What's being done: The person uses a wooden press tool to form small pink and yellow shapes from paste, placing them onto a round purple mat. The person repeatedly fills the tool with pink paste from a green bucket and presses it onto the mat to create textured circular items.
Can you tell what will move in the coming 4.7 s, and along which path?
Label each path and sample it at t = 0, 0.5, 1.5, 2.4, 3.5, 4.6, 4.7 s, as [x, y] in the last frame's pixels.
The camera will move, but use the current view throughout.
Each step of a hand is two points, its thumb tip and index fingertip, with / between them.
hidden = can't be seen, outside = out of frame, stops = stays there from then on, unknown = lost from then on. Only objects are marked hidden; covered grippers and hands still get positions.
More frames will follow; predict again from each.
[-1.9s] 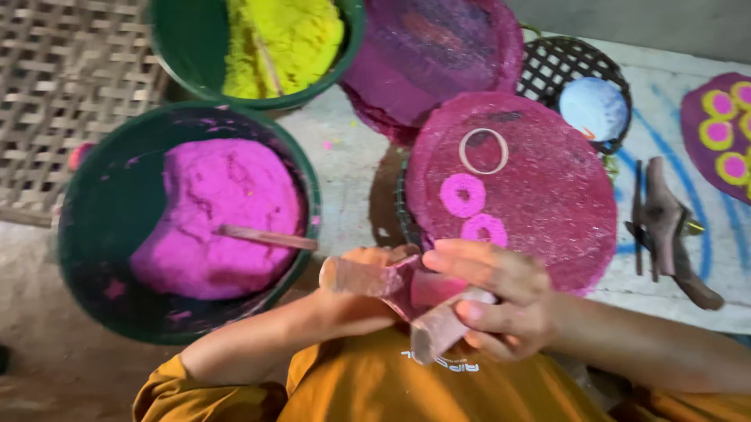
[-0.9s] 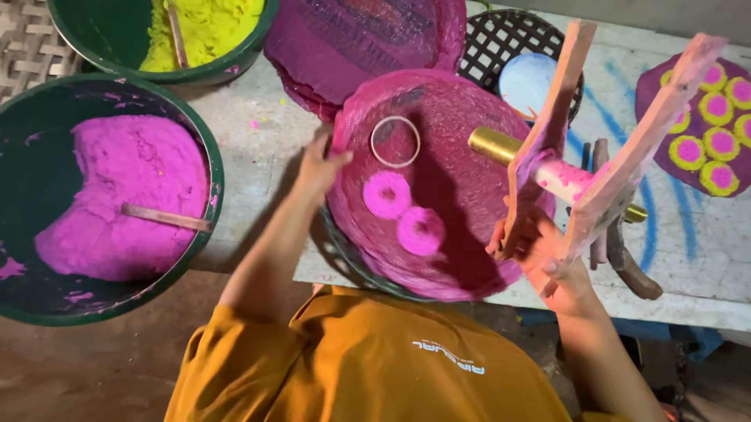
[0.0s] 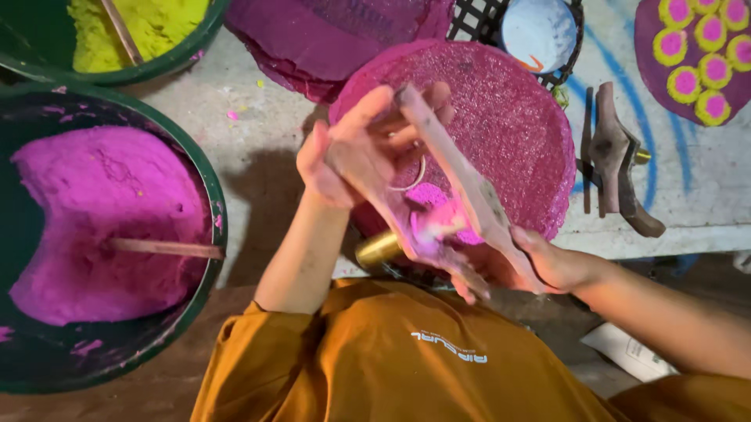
wooden press half with brass barrel: [411, 232] [442, 166] [407, 139] [541, 159] [420, 101] [443, 120] [478, 120]
wooden press half with white plunger: [475, 205] [497, 127] [447, 118] [614, 172] [455, 79] [479, 100] [519, 107]
white plastic ring mold: [402, 166] [402, 166] [402, 166] [404, 158] [414, 110] stops
left hand: [319, 123]/[389, 68] [351, 94]/[364, 36] [327, 28]/[351, 30] [400, 194]/[411, 115] outside [369, 22]/[390, 17] [379, 51]/[390, 39]
right hand: [527, 226]/[453, 260] [554, 149]/[515, 175] [485, 146]/[482, 187] [641, 225]/[535, 202] [490, 99]/[491, 153] [516, 116]/[512, 163] [550, 128]/[523, 169]

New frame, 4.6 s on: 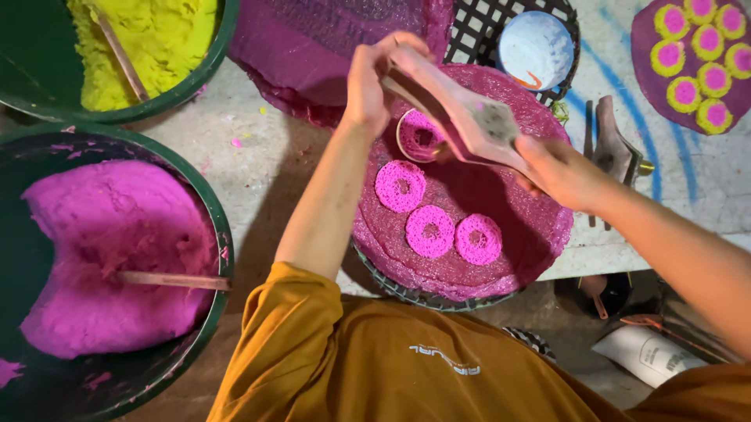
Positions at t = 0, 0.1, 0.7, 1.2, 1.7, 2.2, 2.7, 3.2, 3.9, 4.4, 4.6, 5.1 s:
wooden press half with brass barrel: [452, 143] [487, 142] [571, 167] [574, 192] [567, 192] [478, 169] [381, 139] [380, 127] [449, 109] [533, 152] [545, 159] [561, 178]
wooden press half with white plunger: [487, 123] [527, 128] [623, 183] [624, 213] [617, 210] [518, 159] [397, 107] [400, 104] [481, 94] [562, 150] [574, 162] [592, 181]
white plastic ring mold: [422, 135] [422, 135] [422, 135] [414, 192] [411, 147] [377, 168] [377, 168] [377, 168] [377, 168] [385, 149] stops
round purple mesh mat: [462, 184] [462, 184] [453, 168] [433, 173] stops
left hand: [377, 54]/[397, 48] [388, 79]/[397, 66] [380, 200]/[342, 156] [414, 214]/[391, 149] [409, 168]/[380, 106] [407, 118]/[400, 76] [286, 38]/[307, 56] [307, 40]/[320, 59] [361, 102]/[369, 83] [360, 175]/[376, 159] [362, 180]/[379, 159] [394, 163]/[366, 104]
right hand: [524, 138]/[523, 182] [559, 149]/[534, 187] [634, 240]/[549, 220] [623, 268]/[544, 235] [613, 263]/[539, 234] [547, 201]/[488, 199] [432, 116]/[450, 163] [431, 114]/[442, 142] [519, 111]/[496, 149] [575, 192]/[516, 200] [582, 205]/[522, 207] [594, 225]/[537, 219]

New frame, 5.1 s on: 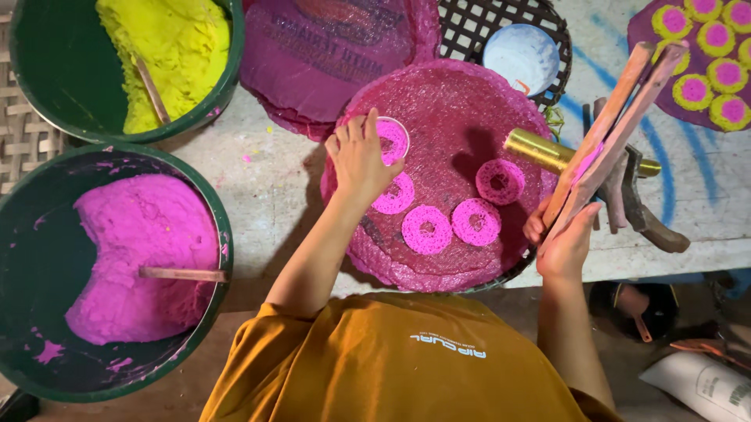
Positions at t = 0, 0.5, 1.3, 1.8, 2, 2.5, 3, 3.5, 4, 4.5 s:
wooden press half with brass barrel: [569, 164] [579, 168] outside outside [6, 366] outside outside outside outside outside
wooden press half with white plunger: [601, 164] [609, 170] outside [112, 341] outside outside outside outside outside outside
white plastic ring mold: [385, 141] [432, 165] [426, 184] stops
wooden spatula with pink paste stains: [183, 274] [183, 274] [183, 274] [183, 274] [183, 274] [95, 252] [80, 276] [62, 303] outside outside
left hand: [401, 161]/[370, 108] [448, 195]/[435, 120] outside/[342, 416] outside/[31, 394] [7, 392]/[42, 354] outside outside outside outside outside
right hand: [606, 209]/[549, 208] [601, 229]/[555, 224] outside/[400, 407] [139, 300]/[116, 289] outside [96, 266]/[74, 264] [102, 264]/[104, 258] [59, 316]/[32, 310] outside outside

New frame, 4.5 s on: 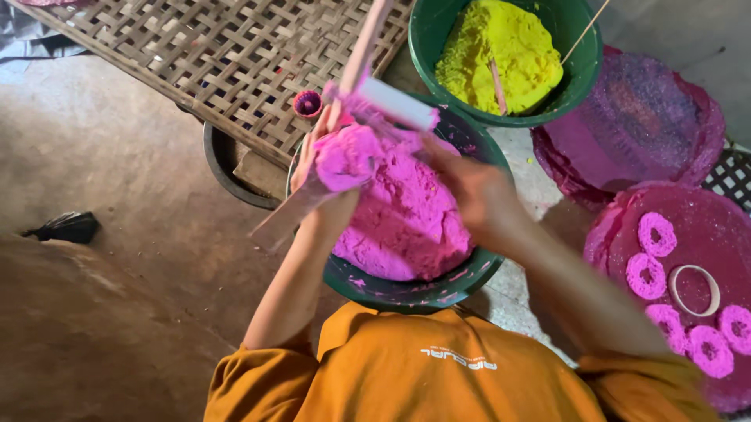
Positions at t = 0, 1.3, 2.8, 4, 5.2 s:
wooden press half with brass barrel: [340, 164] [358, 187] [328, 147] [582, 284] outside
wooden press half with white plunger: [361, 84] [403, 138] [353, 78] outside outside
wooden spatula with pink paste stains: [425, 152] [533, 208] [410, 205] [438, 221] [438, 221]
left hand: [362, 160]/[334, 115] [392, 207]/[385, 168] [355, 148]/[324, 107] [622, 322]/[615, 310] [744, 196]/outside
right hand: [438, 185]/[418, 140] [474, 219]/[473, 209] [420, 212]/[409, 184] outside outside

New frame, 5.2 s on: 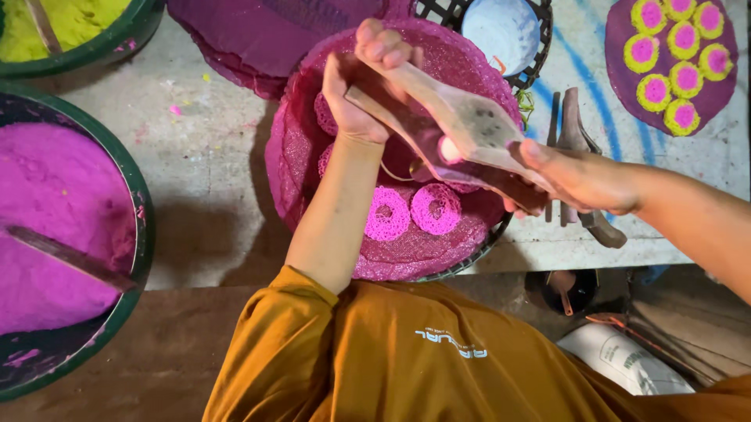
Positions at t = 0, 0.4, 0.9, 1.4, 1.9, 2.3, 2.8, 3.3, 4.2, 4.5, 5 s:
wooden press half with brass barrel: [428, 152] [395, 149] [403, 122] [442, 123] [534, 117] [579, 187] [529, 200] [512, 204] [390, 192] [373, 173] [372, 167]
wooden press half with white plunger: [479, 127] [434, 125] [442, 109] [486, 110] [590, 129] [611, 190] [560, 180] [549, 193] [431, 170] [409, 152] [402, 151]
white plastic ring mold: [401, 157] [401, 157] [401, 157] [401, 157] [401, 146] [333, 184] stops
round purple mesh mat: [393, 150] [393, 150] [393, 150] [393, 150] [393, 150] [393, 150] [382, 147] [400, 174] stops
left hand: [334, 56]/[362, 42] [312, 54]/[324, 52] [330, 19]/[347, 23] [371, 31]/[406, 25] [406, 176]/[391, 99] [370, 67]/[343, 16] [280, 84]/[275, 75] [312, 188]/[289, 156] [290, 90]/[358, 70] [254, 51]/[303, 79] [277, 66]/[308, 87]
right hand: [530, 147]/[504, 195] [477, 143]/[475, 193] [477, 133]/[486, 175] [521, 133]/[526, 176] [618, 182]/[529, 168] [592, 231]/[524, 225] [517, 235]/[494, 250] [494, 246]/[467, 249] [484, 204]/[436, 232] [448, 165]/[452, 217] [430, 164]/[452, 205]

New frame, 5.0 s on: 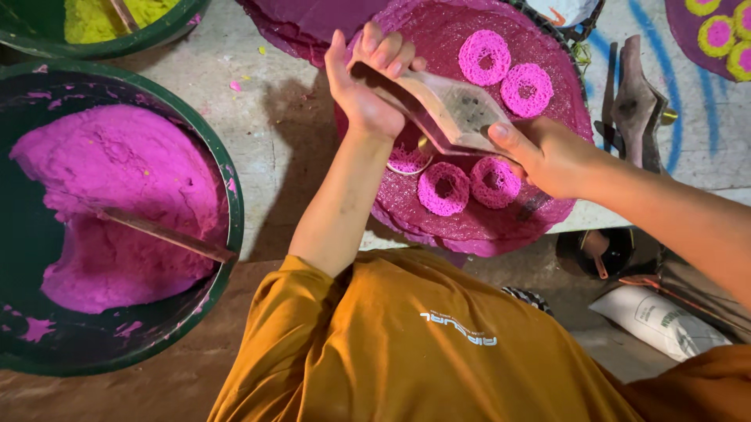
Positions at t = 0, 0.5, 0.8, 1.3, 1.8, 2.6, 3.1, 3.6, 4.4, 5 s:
wooden press half with brass barrel: [432, 131] [403, 138] [427, 111] [446, 91] [526, 124] [594, 149] [583, 154] [472, 186] [460, 196] [368, 210]
wooden press half with white plunger: [464, 111] [433, 117] [459, 93] [476, 85] [561, 126] [622, 152] [607, 160] [460, 99] [414, 78] [276, 102]
white plastic ring mold: [407, 149] [407, 149] [407, 149] [402, 151] [401, 152] [412, 97] [411, 102] [397, 100] stops
left hand: [333, 30]/[365, 50] [310, 29]/[339, 54] [340, 11]/[368, 30] [369, 89]/[382, 82] [405, 186]/[385, 101] [373, 105]/[375, 68] [393, 138]/[408, 121] [481, 88]/[498, 35] [464, 92]/[487, 52] [320, 116]/[334, 73]
right hand: [495, 124]/[515, 167] [468, 131]/[479, 170] [490, 110]/[499, 138] [504, 113]/[491, 137] [574, 180]/[514, 179] [610, 199]/[534, 203] [598, 201]/[528, 212] [510, 194]/[492, 257] [483, 197]/[478, 268] [423, 206]/[426, 277]

